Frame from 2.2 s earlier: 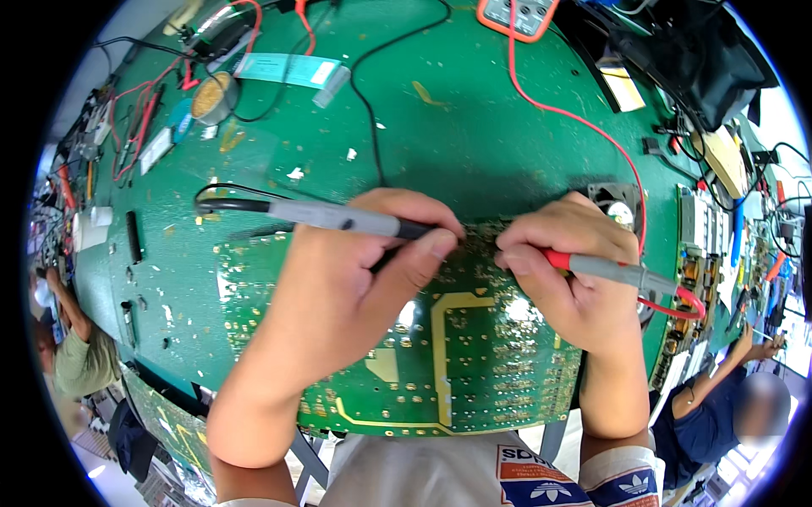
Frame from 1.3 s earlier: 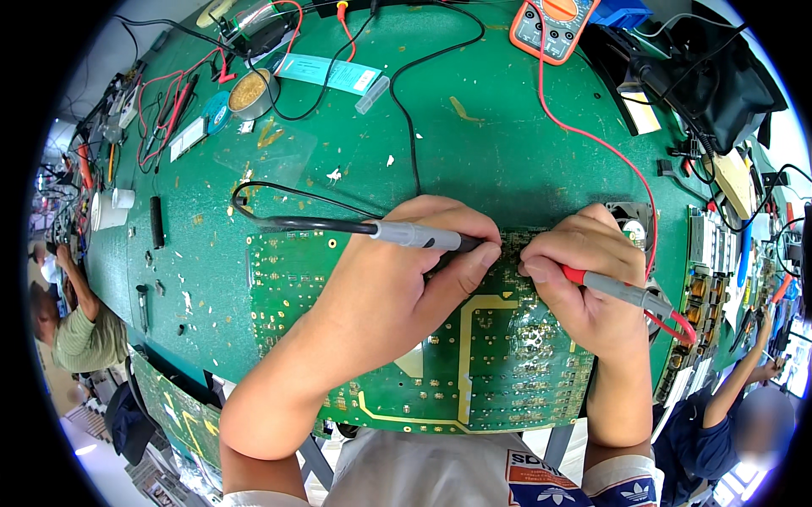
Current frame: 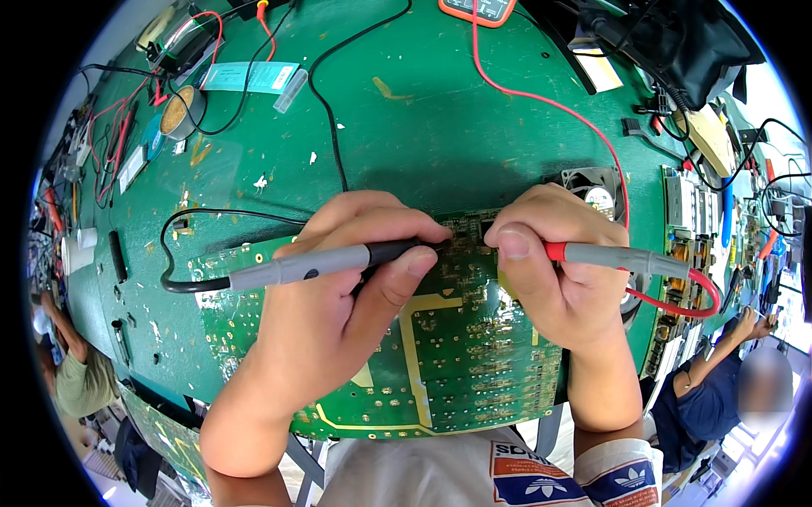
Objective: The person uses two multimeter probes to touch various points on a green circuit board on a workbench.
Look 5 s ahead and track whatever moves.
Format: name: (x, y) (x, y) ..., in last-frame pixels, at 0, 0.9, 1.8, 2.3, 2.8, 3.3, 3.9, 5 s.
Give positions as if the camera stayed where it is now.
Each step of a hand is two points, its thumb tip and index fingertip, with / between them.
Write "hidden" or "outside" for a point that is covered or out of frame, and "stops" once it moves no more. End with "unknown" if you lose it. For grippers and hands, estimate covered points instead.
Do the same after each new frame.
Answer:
grey and black multimeter probe: (337, 260) (340, 258) (377, 277) (357, 274) (354, 274) (369, 272) (379, 265) (362, 270)
grey and red multimeter probe: (591, 255) (577, 273) (573, 254) (581, 245) (589, 242) (580, 254) (574, 255) (587, 241)
left hand: (421, 257)/(428, 234) (422, 258)/(429, 235) (434, 267)/(442, 240) (425, 262)/(435, 242) stops

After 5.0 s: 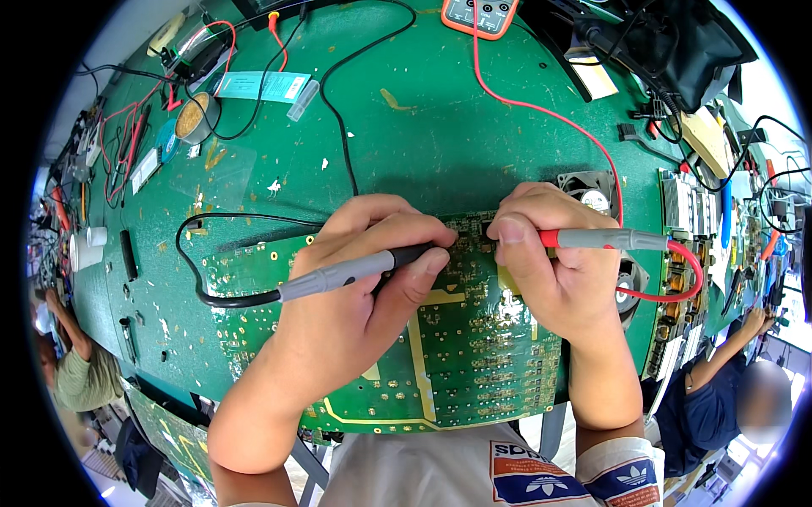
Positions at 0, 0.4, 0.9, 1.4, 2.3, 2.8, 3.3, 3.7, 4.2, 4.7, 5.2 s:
grey and black multimeter probe: (372, 266) (366, 268) (379, 259) (371, 247) (349, 246) (358, 262) (358, 261) (377, 268) (375, 265) (364, 268) (367, 269)
grey and red multimeter probe: (580, 238) (581, 238) (566, 247) (564, 216) (575, 204) (568, 209) (561, 218) (555, 225) (553, 214) (565, 208) (568, 211)

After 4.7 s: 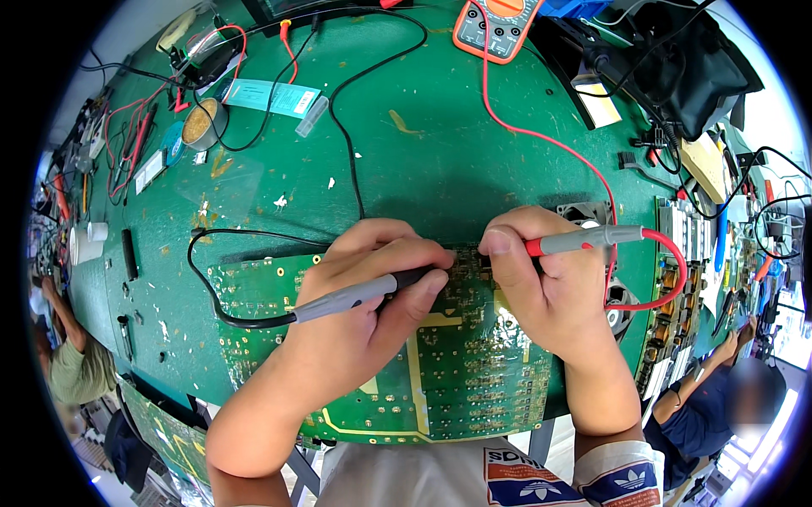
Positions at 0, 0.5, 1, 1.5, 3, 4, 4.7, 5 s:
grey and black multimeter probe: (369, 290) (372, 292) (381, 286) (376, 285) (378, 286) (335, 252) (345, 270) (372, 279)
grey and red multimeter probe: (562, 242) (564, 245) (549, 264) (557, 253) (555, 255) (559, 255) (548, 258) (542, 256)
left hand: (438, 280)/(441, 259) (433, 278)/(438, 261) (437, 279)/(439, 258) (434, 278)/(438, 259) (435, 279)/(439, 260) (398, 264)/(410, 249) (410, 272)/(418, 257) (420, 277)/(425, 254)
right hand: (482, 241)/(493, 247) (484, 246)/(493, 247) (470, 254)/(485, 254) (477, 246)/(490, 252) (477, 249)/(491, 253) (464, 259)/(476, 252) (457, 257)/(472, 248) (464, 249)/(469, 249)

